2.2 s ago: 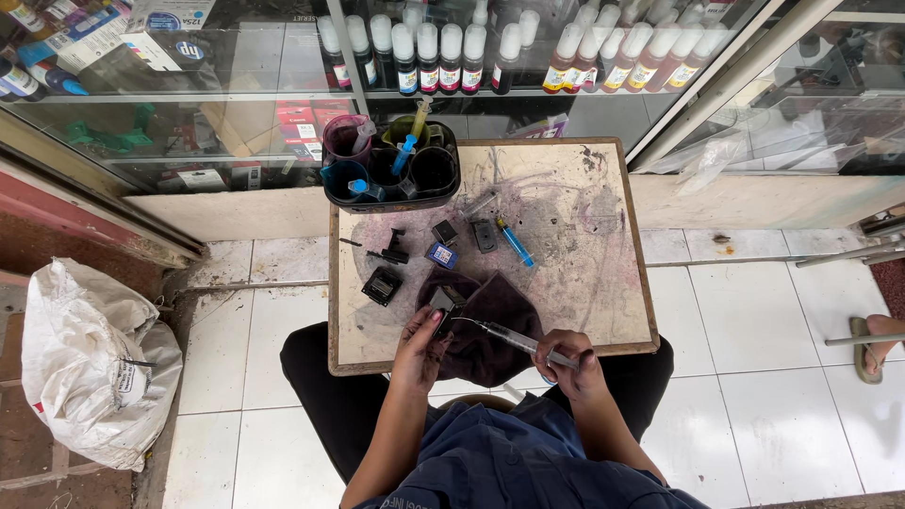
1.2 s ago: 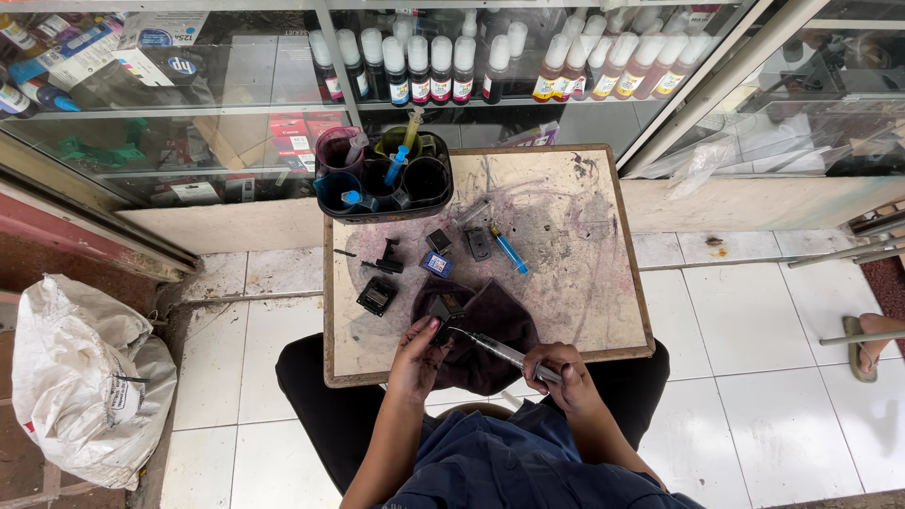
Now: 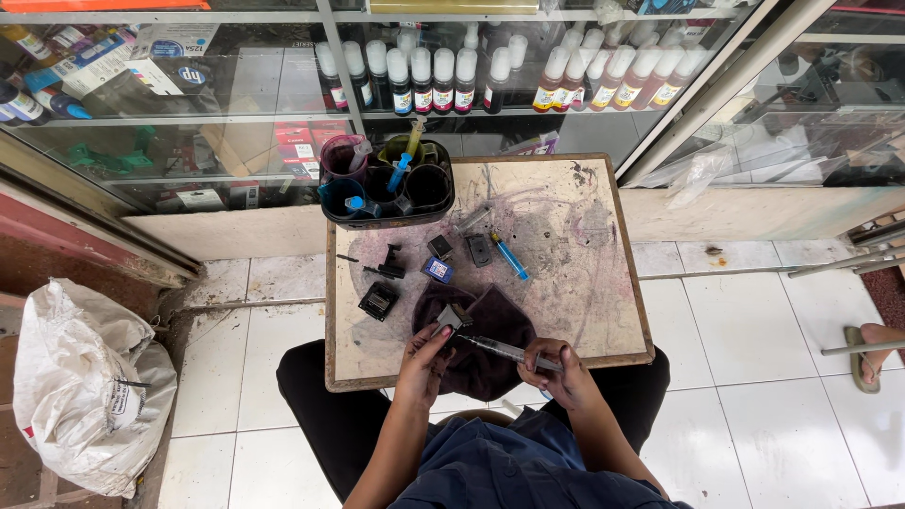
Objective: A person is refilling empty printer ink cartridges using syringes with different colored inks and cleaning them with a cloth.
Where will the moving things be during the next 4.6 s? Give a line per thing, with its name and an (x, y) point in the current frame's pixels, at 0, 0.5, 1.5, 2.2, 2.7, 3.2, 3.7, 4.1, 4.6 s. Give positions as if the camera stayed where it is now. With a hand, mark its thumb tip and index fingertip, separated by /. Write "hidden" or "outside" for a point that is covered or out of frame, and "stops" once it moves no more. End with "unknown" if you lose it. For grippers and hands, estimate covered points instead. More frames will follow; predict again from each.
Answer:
large clear syringe: (518, 353) (523, 352) (524, 349) (520, 347) (520, 348) (521, 347) (523, 347) (523, 346) (566, 281)
left hand: (450, 338)/(446, 333) (455, 340)/(449, 338) (456, 345)/(448, 342) (456, 341)/(449, 339) (457, 342)/(451, 340) (459, 341)/(452, 338) (463, 341)/(456, 339) (466, 342)/(458, 334) (460, 317)/(444, 303)
right hand: (567, 351)/(527, 374) (566, 331)/(540, 371) (590, 323)/(548, 368) (586, 325)/(547, 367) (584, 323)/(549, 366) (578, 320)/(551, 366) (578, 321)/(554, 366) (583, 321)/(552, 367) (592, 282)/(577, 277)

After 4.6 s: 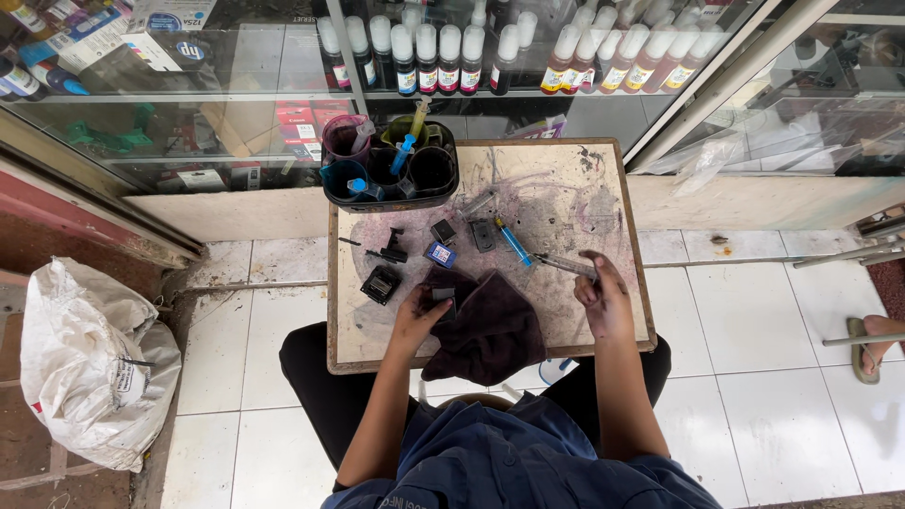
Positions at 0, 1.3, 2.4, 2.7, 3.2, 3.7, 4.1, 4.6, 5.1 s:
large clear syringe: (571, 266) (462, 161) hidden hidden hidden hidden hidden hidden (465, 180)
left hand: (463, 301)/(447, 286) (429, 186)/(435, 215) (426, 160)/(458, 163) (430, 154)/(462, 160) (369, 202)/(399, 208) (343, 231)/(370, 240) (344, 237)/(368, 247) (433, 153)/(452, 169) (450, 155)/(469, 174)
right hand: (597, 267)/(583, 262) (445, 156)/(446, 151) (432, 171)/(437, 159) (435, 177)/(440, 161) (442, 190)/(446, 177) (439, 190)/(445, 182) (440, 193)/(449, 184) (436, 194)/(448, 188) (461, 205)/(472, 197)

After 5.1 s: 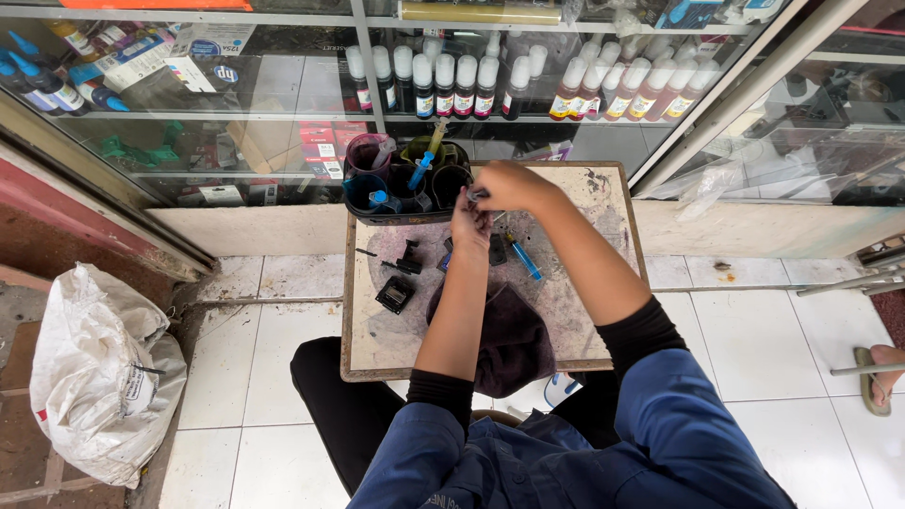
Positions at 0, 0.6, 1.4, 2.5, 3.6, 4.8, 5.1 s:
large clear syringe: (478, 195) (499, 179) (512, 241) (547, 331) (575, 351) (545, 373) (544, 376)
left hand: (464, 173)/(481, 192) (496, 254)/(494, 248) (481, 334)/(458, 315) (513, 367)/(510, 344) (506, 358)/(503, 339) stops
right hand: (475, 218)/(485, 211) (514, 167)/(511, 173) (536, 248)/(519, 242) (572, 341)/(558, 346) (609, 366)/(591, 357) (575, 399)/(554, 381) (567, 399)/(546, 384)

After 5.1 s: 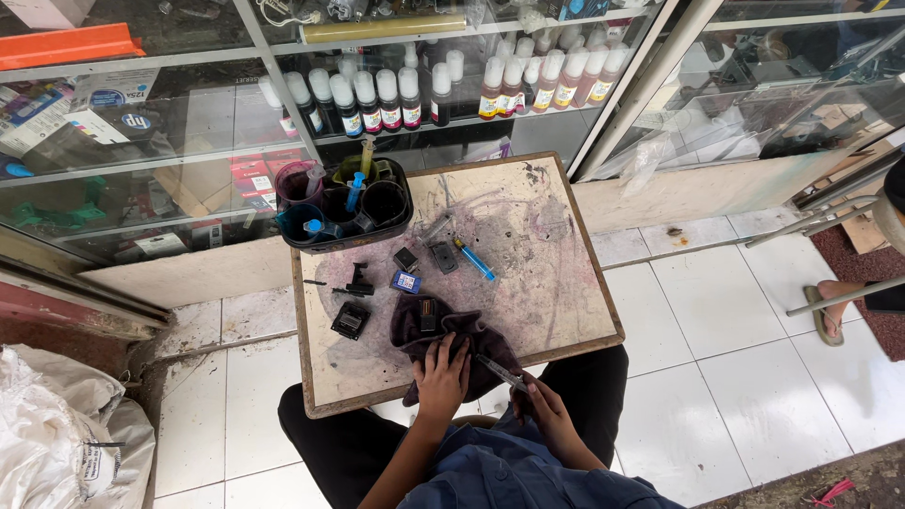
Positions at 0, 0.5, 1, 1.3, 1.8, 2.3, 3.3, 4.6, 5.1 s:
black ink cartridge: (428, 315) (428, 315) (428, 315) (428, 315) (424, 317) (408, 320) (400, 299) (409, 312) (411, 299)
large clear syringe: (508, 375) (518, 367) (580, 301) (485, 340) (490, 335) (487, 337) (507, 316) (491, 331) (500, 329)
left hand: (470, 364)/(469, 346) (471, 369)/(465, 349) (464, 373)/(463, 367) (437, 339)/(405, 312) (438, 337)/(424, 332) (402, 335)/(404, 331) (397, 308)/(397, 302) (405, 315)/(401, 316) (401, 309)/(413, 309)
right hand: (532, 393)/(511, 382) (540, 381)/(528, 369) (582, 378)/(590, 332) (503, 379)/(493, 348) (505, 378)/(494, 357) (507, 376)/(494, 360) (553, 325)/(512, 356) (515, 353)/(487, 365) (562, 335)/(495, 358)

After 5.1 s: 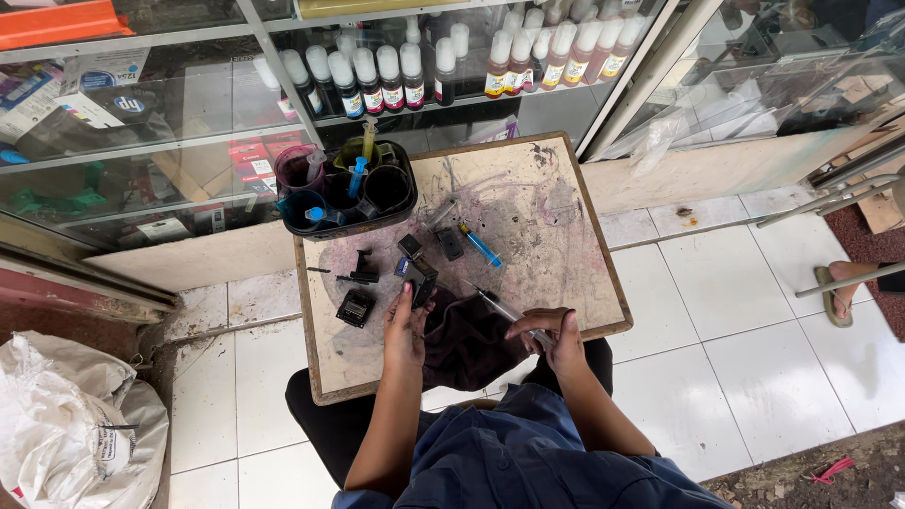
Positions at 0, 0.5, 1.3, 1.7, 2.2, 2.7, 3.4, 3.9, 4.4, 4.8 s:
black ink cartridge: (420, 283) (423, 287) (426, 292) (417, 292) (419, 299) (421, 301) (428, 301) (429, 302) stops
large clear syringe: (512, 315) (491, 329) (488, 326) (481, 323) (487, 321) (478, 333) (484, 337) (483, 338) (485, 326) (489, 324)
left hand: (409, 293)/(422, 293) (415, 296)/(425, 292) (425, 296)/(427, 299) (417, 301)/(419, 302) (425, 302)/(422, 302) (425, 303)/(424, 306) (429, 304)/(430, 315) (429, 307)/(430, 314) stops
right hand: (576, 322)/(507, 344) (557, 339)/(490, 364) (546, 322)/(487, 358) (522, 334)/(471, 345) (543, 307)/(493, 329) (522, 353)/(489, 358) (530, 377)/(494, 369) (515, 384)/(496, 366) (518, 343)/(505, 348) (522, 325)/(508, 341)

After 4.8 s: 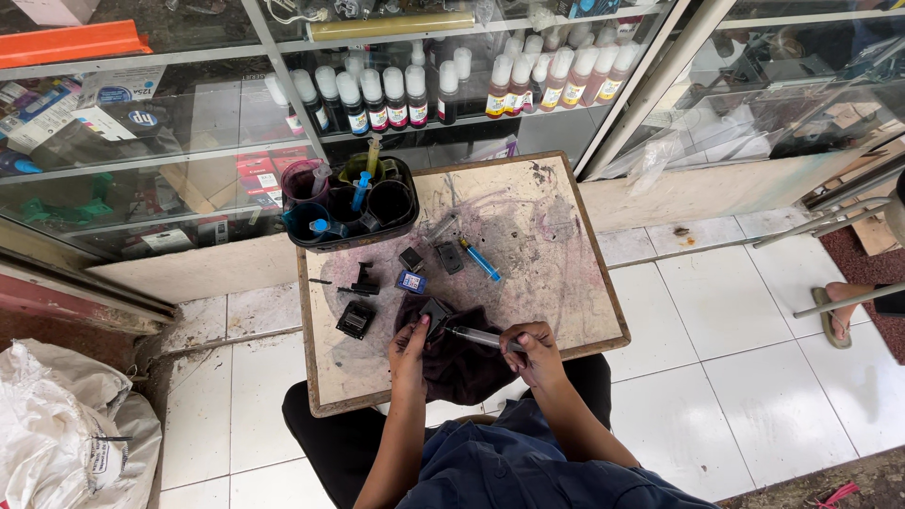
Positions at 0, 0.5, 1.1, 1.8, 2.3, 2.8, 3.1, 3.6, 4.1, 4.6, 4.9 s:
black ink cartridge: (434, 317) (437, 317) (439, 317) (438, 317) (417, 313) (420, 318) (418, 317) (382, 296) (417, 312) (436, 328) hidden
large clear syringe: (486, 338) (488, 337) (491, 334) (492, 331) (469, 344) (462, 351) (462, 353) (518, 316) (515, 309) (500, 300) (491, 267)
left hand: (432, 322)/(433, 322) (433, 324)/(435, 324) (437, 322)/(440, 324) (439, 324)/(441, 327) (417, 317)/(423, 321) (415, 326)/(420, 326) (417, 323)/(424, 329) (367, 306)/(392, 300) (429, 321)/(427, 324) (446, 337)/(426, 335) (433, 328)/(417, 315)
right hand: (519, 340)/(506, 355) (519, 332)/(508, 354) (528, 324)/(513, 351) (535, 315)/(518, 344) (500, 380)/(484, 366) (489, 385)/(474, 365) (490, 395)/(472, 378) (547, 356)/(536, 334) (543, 321)/(535, 315) (508, 315)/(501, 305) (480, 272)/(475, 260)

